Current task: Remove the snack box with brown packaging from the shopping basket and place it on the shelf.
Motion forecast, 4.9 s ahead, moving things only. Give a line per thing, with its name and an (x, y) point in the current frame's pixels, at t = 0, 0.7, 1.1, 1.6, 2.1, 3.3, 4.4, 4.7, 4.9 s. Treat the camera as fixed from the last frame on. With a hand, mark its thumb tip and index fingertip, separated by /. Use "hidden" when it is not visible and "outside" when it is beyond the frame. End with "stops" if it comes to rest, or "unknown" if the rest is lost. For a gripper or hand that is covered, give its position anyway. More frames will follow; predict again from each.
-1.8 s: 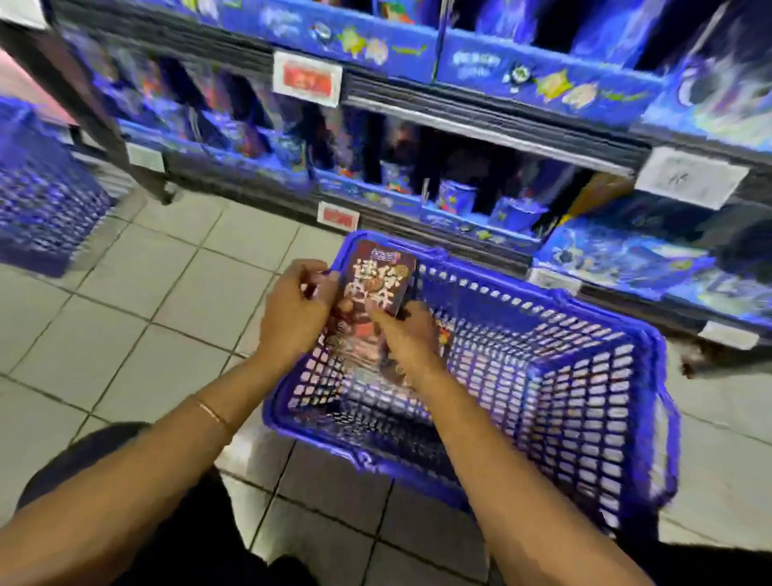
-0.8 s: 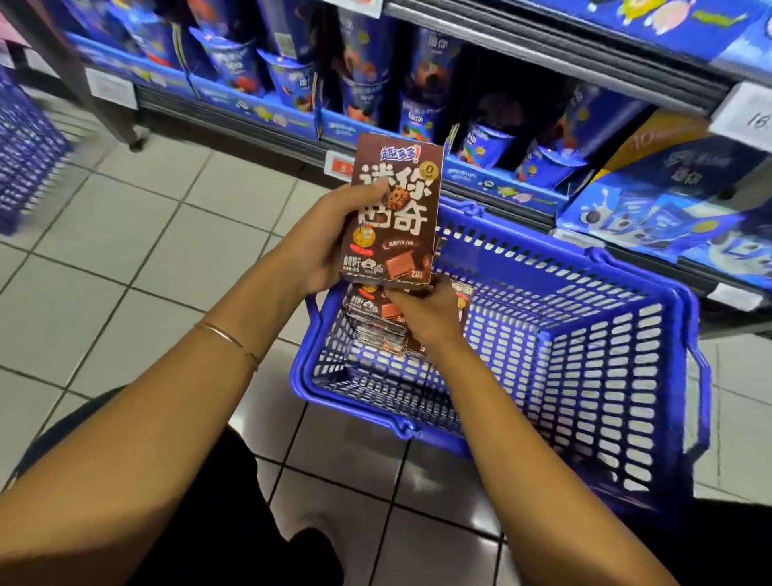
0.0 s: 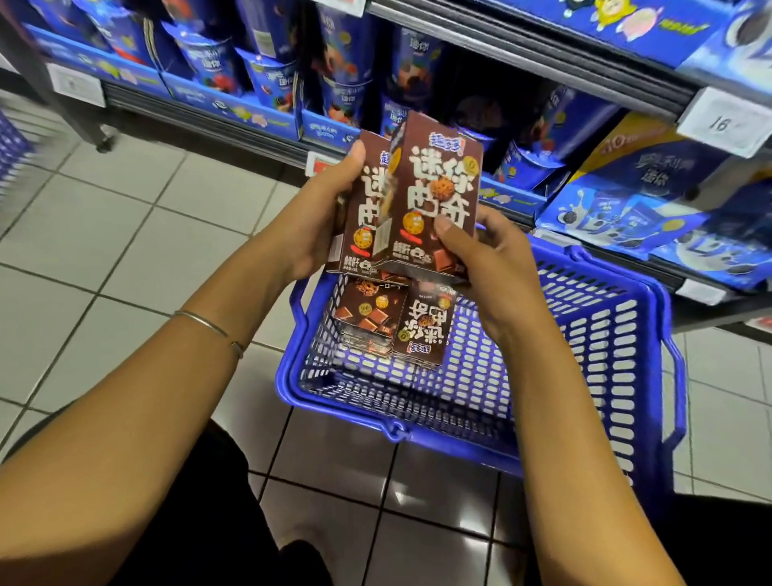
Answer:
brown mini cookie box: (362, 211) (366, 247) (362, 248) (338, 179) (378, 253) (431, 271) hidden hidden hidden
brown mini cookie box: (432, 197) (372, 166) (369, 166) (386, 181) (380, 239) (421, 244) hidden hidden hidden
brown mini cookie box: (372, 308) (372, 308) (389, 293) (453, 175) (397, 137) (497, 176) hidden hidden hidden
brown mini cookie box: hidden hidden (352, 297) (352, 297) (352, 297) (631, 188) hidden hidden hidden
left hand: (363, 149)/(393, 181) (360, 148)/(377, 161) (357, 146)/(371, 163) (383, 163)/(365, 161) (351, 129)/(402, 147) (428, 157)/(470, 181) unknown
right hand: (437, 222)/(444, 212) (405, 271)/(407, 281) (400, 305)/(407, 305) (477, 212)/(472, 213) (478, 211)/(448, 229) (592, 220)/(563, 201) unknown

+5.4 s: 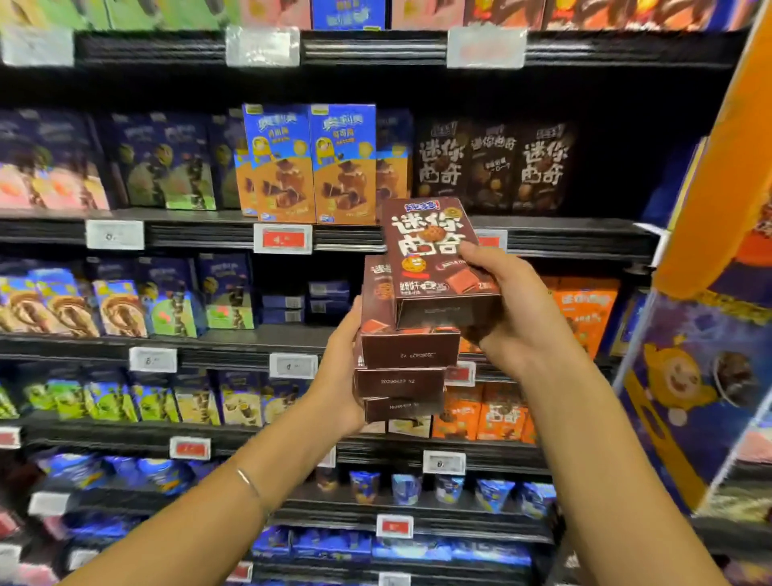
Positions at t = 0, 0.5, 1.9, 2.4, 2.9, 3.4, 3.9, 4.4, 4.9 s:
brown mini cookie box: (402, 407) (453, 390) (447, 336) (447, 305) (453, 280) (450, 256) (459, 244) (468, 242) (472, 246)
brown mini cookie box: (401, 383) (461, 355) (446, 289) (445, 251) (452, 197) (473, 164) (485, 155) (501, 155) (526, 158)
brown mini cookie box: (392, 317) (441, 289) (445, 230) (443, 198) (505, 167) (575, 169) (561, 168) (552, 168) (566, 151)
brown mini cookie box: (437, 256) (514, 176) (498, 164) (512, 144) stops
left hand: (372, 298)/(410, 323) (426, 296)/(451, 324) (420, 238)/(453, 264) (430, 201)/(458, 239) (438, 168)/(468, 197) (434, 155)/(443, 177) (436, 146)/(447, 162) (447, 144)/(456, 160) (462, 147)/(455, 164)
right hand: (455, 250)/(439, 253) (524, 182)/(515, 182) (518, 189)/(526, 187) (494, 115)/(478, 177) (526, 145)/(513, 157) (606, 151)/(619, 140) (583, 184)/(591, 177) (563, 186)/(579, 182) (526, 147)/(520, 166)

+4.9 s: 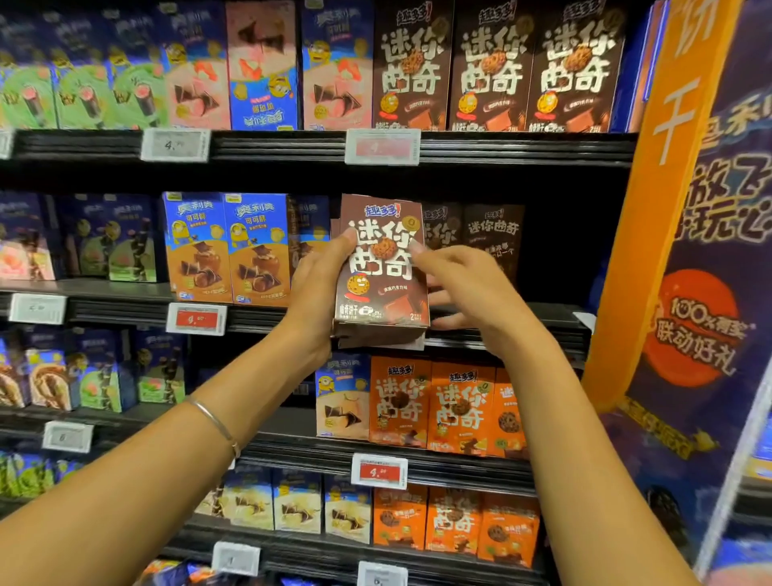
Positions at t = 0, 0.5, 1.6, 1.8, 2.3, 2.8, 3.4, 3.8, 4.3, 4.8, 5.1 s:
brown mini cookie box: (376, 338) (326, 282) (287, 291) (292, 295) (361, 261) (455, 252) (430, 250) (430, 251) (410, 262) hidden hidden
brown mini cookie box: (381, 262) (396, 253) (369, 248) (366, 247) (364, 253) (361, 262) (361, 262) (361, 262) (361, 262) hidden hidden
left hand: (356, 240)/(364, 251) (301, 245)/(322, 267) (252, 249)/(273, 269) (257, 254)/(278, 274) (328, 221)/(351, 239) (422, 247)/(389, 197) (399, 253)/(386, 210) (399, 253)/(388, 203) (358, 327)/(350, 291) outside outside
right hand: (412, 243)/(416, 259) (412, 254)/(416, 257) (386, 252)/(411, 254) (383, 250)/(413, 254) (378, 258)/(399, 240) (471, 250)/(496, 237) (447, 253)/(468, 248) (444, 258)/(468, 250) (436, 332)/(438, 314) outside outside

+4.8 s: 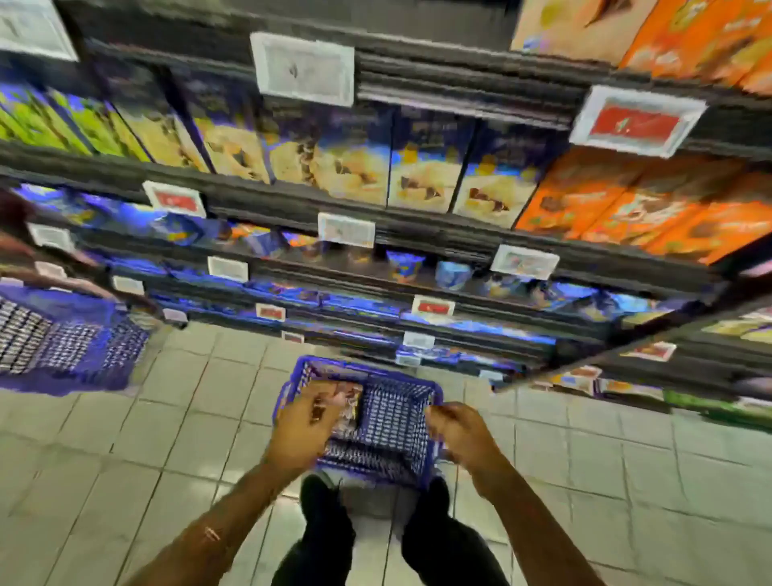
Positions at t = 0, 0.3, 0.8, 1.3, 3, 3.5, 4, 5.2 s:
brown mini cookie box: (349, 407) (349, 407) (349, 407) (345, 410) hidden hidden (331, 391) (323, 339)
brown mini cookie box: hidden (323, 401) (323, 401) (323, 401) hidden hidden (343, 420) (372, 392)
brown mini cookie box: hidden hidden hidden hidden hidden hidden (341, 427) (370, 422)
left hand: (338, 408)/(343, 401) (330, 414)/(330, 421) (342, 389)/(331, 396) (332, 380)/(329, 385) unknown
right hand: (428, 412)/(426, 423) (377, 428)/(381, 437) (342, 411)/(355, 415) (339, 409)/(354, 411) unknown

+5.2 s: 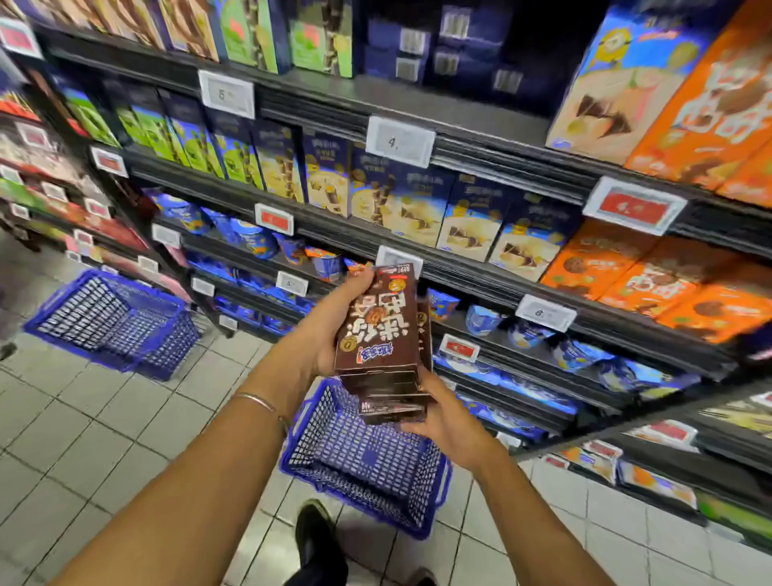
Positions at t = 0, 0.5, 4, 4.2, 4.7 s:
brown mini cookie box: (379, 320) (585, 308) hidden hidden hidden
brown mini cookie box: (388, 384) (546, 412) hidden hidden hidden
brown mini cookie box: (396, 400) (487, 383) hidden (739, 227) outside
brown mini cookie box: (393, 414) (487, 407) hidden (746, 266) (767, 188)
left hand: (380, 276)/(399, 314) (456, 218)/(499, 279) unknown
right hand: (411, 371)/(403, 357) (543, 355)/(488, 330) unknown

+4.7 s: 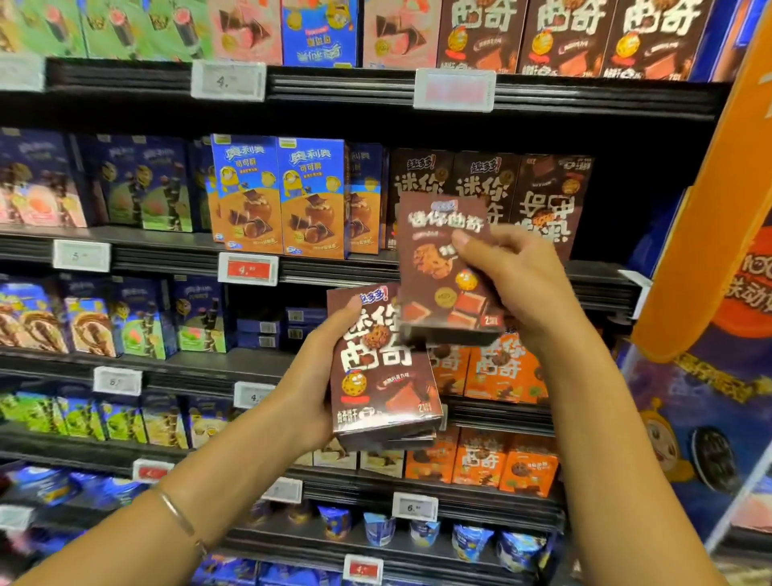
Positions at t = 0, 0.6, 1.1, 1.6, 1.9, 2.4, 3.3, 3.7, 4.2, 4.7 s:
brown mini cookie box: (449, 266) (422, 200) (482, 193) stops
brown mini cookie box: (380, 360) (340, 318) (380, 265) (455, 220) (515, 205) (489, 210) (484, 209) stops
brown mini cookie box: (386, 440) (350, 394) (389, 343) (397, 246) (404, 219) (392, 209) (504, 211) (567, 217) (554, 214) (551, 213)
left hand: (364, 307)/(393, 334) (324, 264)/(357, 284) (355, 212)/(393, 234) (417, 148)/(426, 191) (402, 188)/(387, 195) (390, 175)/(377, 182) (502, 176)/(490, 178) (487, 220)/(467, 138) (465, 228)/(448, 133) (471, 224)/(457, 128)
right hand: (451, 239)/(460, 240) (433, 188)/(471, 173) (456, 186)/(462, 203) (465, 226)/(476, 210) (525, 212)/(541, 196) (497, 214)/(525, 194) (526, 216)/(533, 207) (591, 219)/(598, 210) (560, 226)/(568, 208) (550, 225)/(554, 212)

